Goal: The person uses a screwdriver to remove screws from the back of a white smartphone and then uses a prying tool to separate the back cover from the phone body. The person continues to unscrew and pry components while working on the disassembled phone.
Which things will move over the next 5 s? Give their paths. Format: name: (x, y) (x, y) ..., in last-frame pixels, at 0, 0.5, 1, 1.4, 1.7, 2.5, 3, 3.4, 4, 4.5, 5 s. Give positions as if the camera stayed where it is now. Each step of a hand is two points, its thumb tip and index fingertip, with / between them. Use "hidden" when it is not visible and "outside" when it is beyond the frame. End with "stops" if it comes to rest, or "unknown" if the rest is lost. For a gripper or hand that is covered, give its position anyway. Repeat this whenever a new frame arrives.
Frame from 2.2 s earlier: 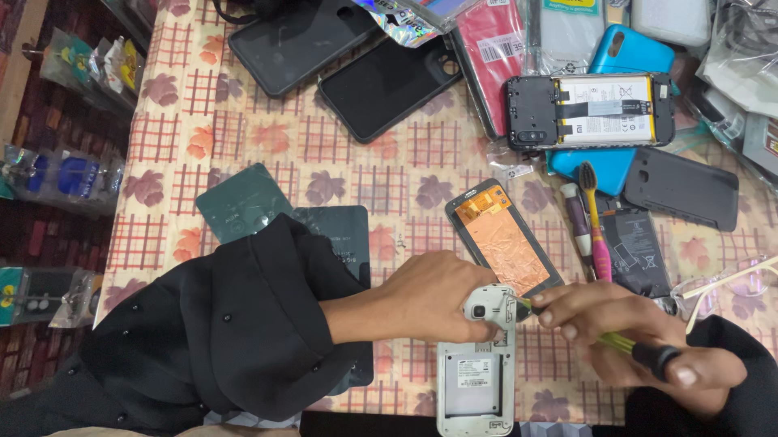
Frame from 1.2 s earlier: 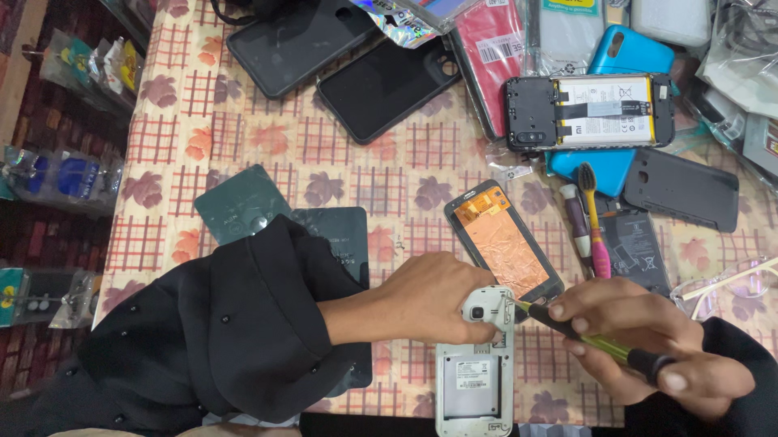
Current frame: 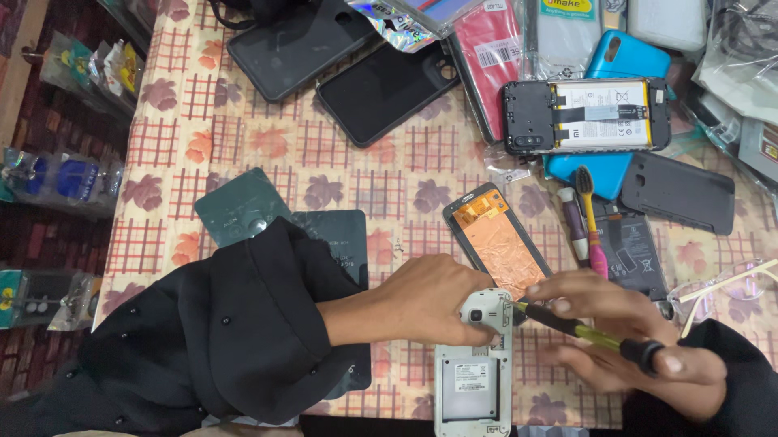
green and black screwdriver: (583, 331) (595, 329) (595, 332) (574, 351) (589, 333) (589, 346) (586, 343) (583, 345) (586, 336) stops
right hand: (570, 364)/(578, 312) (647, 352)/(572, 328) (652, 355)/(577, 329) (639, 396)/(563, 332) (576, 357)/(579, 323) (675, 398)/(573, 336) (662, 381)/(569, 327) (666, 394)/(570, 335) (652, 378)/(562, 333) (657, 371)/(564, 337) (656, 372)/(563, 339)

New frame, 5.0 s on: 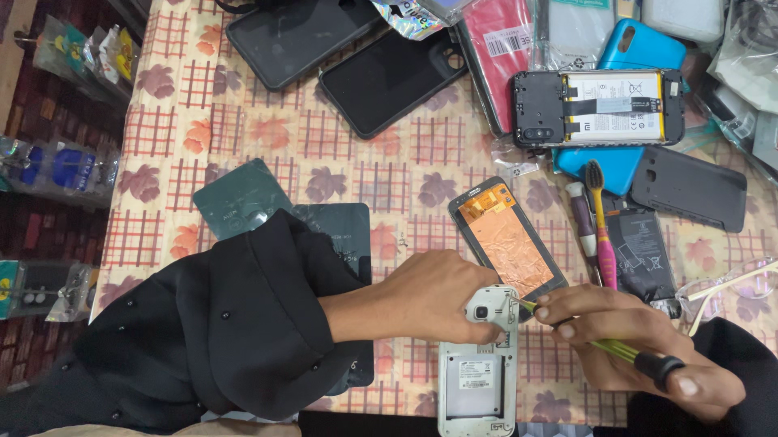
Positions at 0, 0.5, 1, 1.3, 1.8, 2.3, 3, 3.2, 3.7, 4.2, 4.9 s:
right hand: (668, 374)/(570, 337) (672, 371)/(573, 335) (666, 391)/(570, 328) (683, 392)/(578, 328) (664, 369)/(567, 326) (681, 395)/(571, 327) (666, 387)/(567, 328) (671, 393)/(575, 331) (679, 391)/(577, 330) (636, 376)/(555, 326) (697, 391)/(576, 327)

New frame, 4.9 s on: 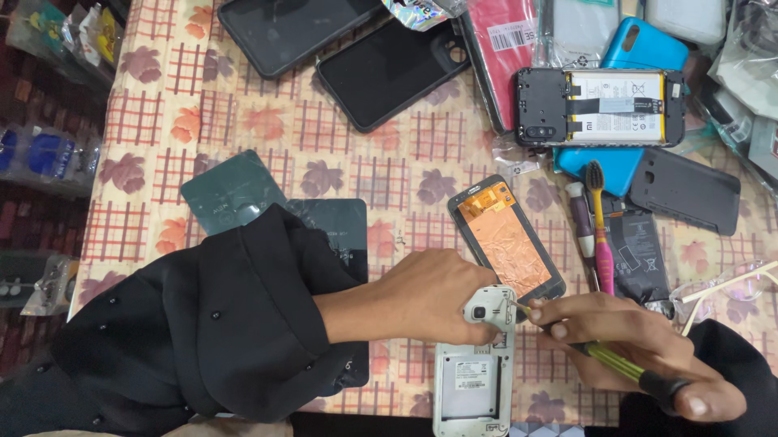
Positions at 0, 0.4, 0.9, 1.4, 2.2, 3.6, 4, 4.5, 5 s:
white smartphone body: (474, 362) (475, 366) (497, 326) (513, 300) (523, 306) (486, 221) (509, 212) (510, 257) (513, 262)
green and black screwdriver: (597, 351) (640, 330) (657, 309) (548, 264) (560, 259) (498, 302) (552, 288) (604, 231) (613, 224)
left hand: (487, 338)/(479, 299) (490, 343)/(476, 305) (500, 288)/(480, 252) (506, 300)/(497, 229) (512, 301)/(497, 250) (410, 151)/(410, 141) (428, 227)/(443, 208) (450, 245)/(455, 218) (456, 234)/(458, 214)
right hand: (692, 394)/(572, 327) (572, 321)/(621, 302) (629, 336)/(729, 259) (508, 301)/(533, 224) (530, 283)/(525, 249) (477, 273)/(458, 249) (541, 258)/(508, 234) (533, 283)/(529, 244) (538, 284)/(543, 245)

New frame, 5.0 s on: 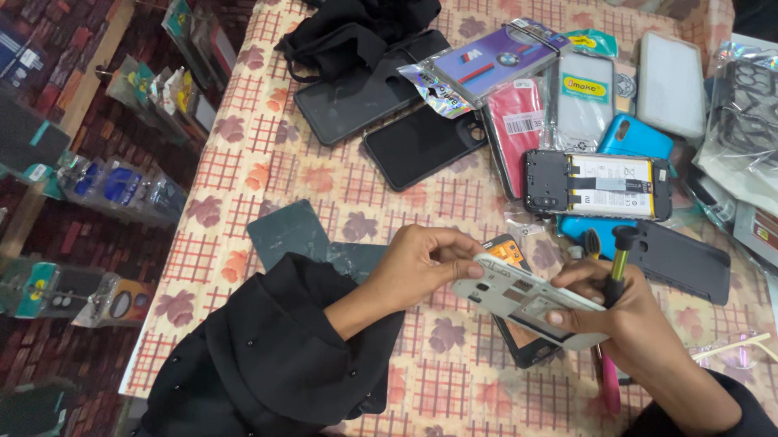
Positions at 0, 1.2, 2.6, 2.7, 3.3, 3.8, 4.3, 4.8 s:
white smartphone body: (529, 300) (509, 306) (513, 288) (511, 286) (525, 281) (537, 297) (534, 305) (545, 304)
green and black screwdriver: (616, 273) (568, 330) (518, 364) (516, 362) (591, 344) (622, 326) (615, 336) (639, 339)
left hand: (481, 271)/(482, 254) (459, 259)/(478, 253) (423, 207)/(448, 187) (427, 213)/(453, 193) (459, 238)/(476, 211) (476, 272)/(495, 251) (472, 277)/(485, 252) (475, 270)/(492, 253)
right hand: (551, 322)/(555, 288) (513, 343)/(521, 281) (517, 339)/(486, 297) (521, 336)/(484, 297) (553, 318)/(543, 275) (561, 326)/(547, 286) (551, 329)/(544, 287) (569, 332)/(559, 292)

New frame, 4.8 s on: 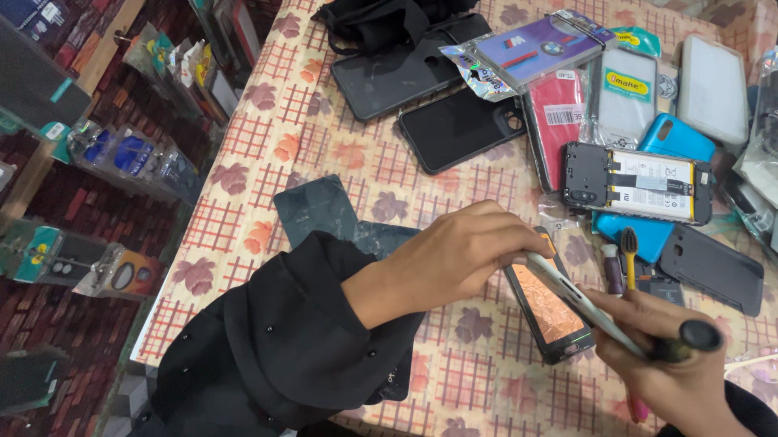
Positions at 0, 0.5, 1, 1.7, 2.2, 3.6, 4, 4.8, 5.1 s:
white smartphone body: (583, 306) (579, 298) (546, 292) (571, 316) (587, 321) (596, 302) (599, 303) (587, 302) (603, 312)
green and black screwdriver: (676, 348) (652, 391) (541, 373) (674, 350) (697, 352) (608, 428) (605, 428) (596, 424) (602, 429)
left hand: (519, 264)/(538, 248) (530, 258)/(544, 235) (498, 199)/(515, 182) (519, 288)/(533, 271) (523, 290)/(541, 270) (523, 289)/(531, 252) (522, 297)/(522, 231) (515, 302)/(500, 263) (530, 318)/(518, 278)
right hand: (599, 338)/(591, 296) (600, 331)/(602, 294) (545, 347)/(515, 303) (595, 356)/(576, 309) (618, 366)/(596, 310) (613, 358)/(583, 335) (610, 360)/(581, 342) (591, 368)/(576, 341) (578, 367)/(577, 353)

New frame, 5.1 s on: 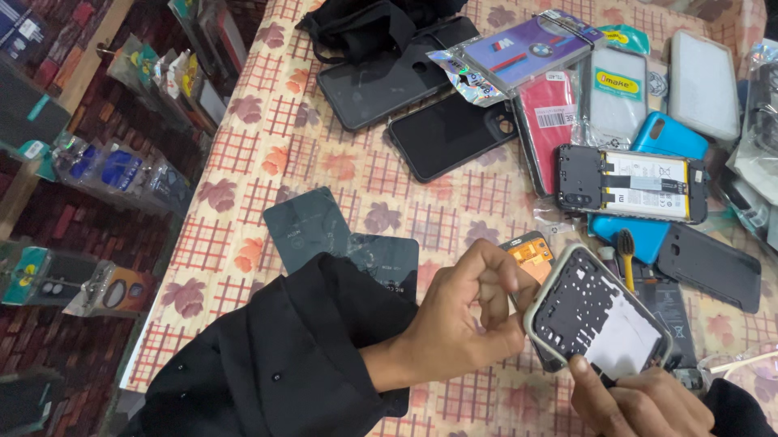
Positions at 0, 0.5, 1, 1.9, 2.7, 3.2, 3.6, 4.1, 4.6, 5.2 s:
white smartphone body: (596, 318) (579, 331) (579, 331) (586, 315) (565, 320) (592, 308) (580, 334) (572, 339) (572, 341) (565, 330)
green and black screwdriver: (597, 436) (689, 384) (688, 380) hidden outside (629, 431) (688, 371) (673, 381) (673, 381) (670, 360)
left hand: (521, 327)/(509, 287) (518, 291)/(533, 265) (514, 295)/(528, 261) (527, 307)/(542, 292) (503, 319)/(519, 307) (512, 313)/(540, 298) (518, 297)/(527, 272) (501, 314)/(511, 280) (500, 308)/(511, 279) (514, 302)/(529, 277)
right hand: (572, 371)/(570, 359) (601, 381)/(587, 320) (609, 389)/(592, 322) (593, 368)/(586, 349) (594, 358)/(579, 343) (606, 364)/(582, 339) (609, 383)/(592, 319) (602, 389)/(582, 328) (598, 387)/(580, 329) (616, 377)/(593, 326)

